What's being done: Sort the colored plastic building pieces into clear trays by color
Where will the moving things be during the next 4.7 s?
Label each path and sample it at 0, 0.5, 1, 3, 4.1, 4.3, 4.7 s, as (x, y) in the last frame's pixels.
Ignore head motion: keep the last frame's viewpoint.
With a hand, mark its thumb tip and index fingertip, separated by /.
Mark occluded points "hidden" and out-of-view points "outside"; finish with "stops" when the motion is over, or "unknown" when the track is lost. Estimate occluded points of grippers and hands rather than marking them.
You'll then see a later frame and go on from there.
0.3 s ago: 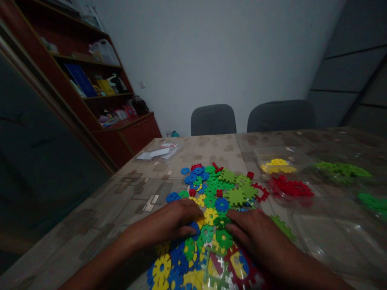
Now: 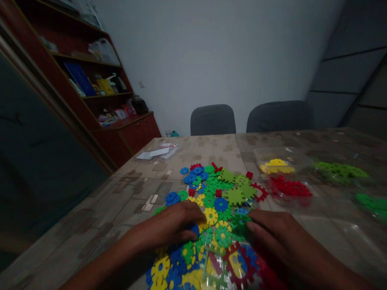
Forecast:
left hand: (200, 241)/(208, 229) (198, 229)/(205, 223) (186, 238)/(200, 221) (185, 234)/(199, 218) (180, 235)/(192, 217) (188, 243)/(201, 219) (202, 242)/(210, 230)
right hand: (244, 222)/(252, 242) (231, 246)/(220, 224) (231, 234)/(229, 238) (307, 220)/(293, 213) (206, 220)/(200, 229) (215, 222)/(212, 229) (231, 220)/(231, 232)

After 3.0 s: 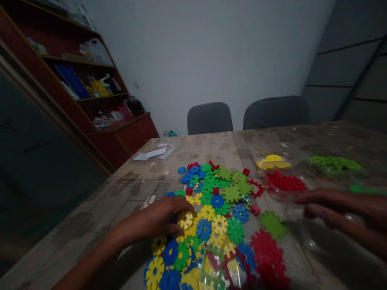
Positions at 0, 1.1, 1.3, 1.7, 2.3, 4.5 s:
left hand: (182, 233)/(196, 217) (177, 235)/(190, 216) (185, 242)/(198, 218) (199, 240)/(207, 228) (202, 223)/(205, 226) (208, 196)/(211, 196)
right hand: (301, 214)/(288, 208) (203, 218)/(197, 228) (212, 220)/(209, 228) (228, 218)/(228, 230) (237, 229)/(227, 234) (264, 255)/(254, 259)

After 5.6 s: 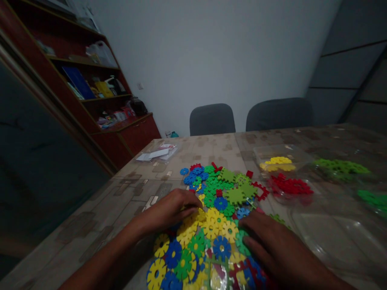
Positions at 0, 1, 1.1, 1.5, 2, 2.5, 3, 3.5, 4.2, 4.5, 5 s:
yellow flower disc: hidden (220, 231) (219, 228) (223, 229) (271, 156) (260, 157) stops
light green square frame piece: (218, 275) (218, 275) (218, 275) (218, 275) (218, 275) (218, 275) (218, 266) hidden hidden hidden hidden
left hand: (199, 210)/(205, 214) (210, 227)/(209, 226) (212, 226)/(209, 226) (220, 228)/(214, 225) (208, 204)/(210, 206) (191, 194)/(196, 194) outside/(206, 242) (192, 237)/(200, 216) (187, 233)/(193, 231) (190, 245)/(198, 236) (187, 259)/(206, 238)
right hand: (248, 238)/(237, 228) (235, 234)/(235, 238) (231, 230)/(232, 234) (222, 233)/(221, 229) (271, 158)/(274, 163) (274, 163)/(269, 166) (235, 267)/(215, 256) (215, 246)/(214, 247) (212, 233)/(214, 245) (219, 243)/(224, 247) (228, 229)/(235, 239)

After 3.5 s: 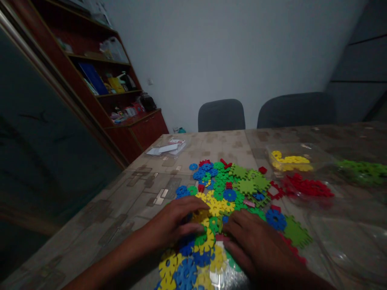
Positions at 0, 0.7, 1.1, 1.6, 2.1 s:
left hand: (203, 231)/(211, 211) (198, 226)/(204, 225) (201, 238)/(209, 230) (198, 251)/(217, 234) (201, 249)/(216, 233)
right hand: (226, 242)/(224, 242) (224, 229)/(225, 241) (230, 239)/(235, 244) (240, 227)/(247, 237) (260, 281)/(230, 242)

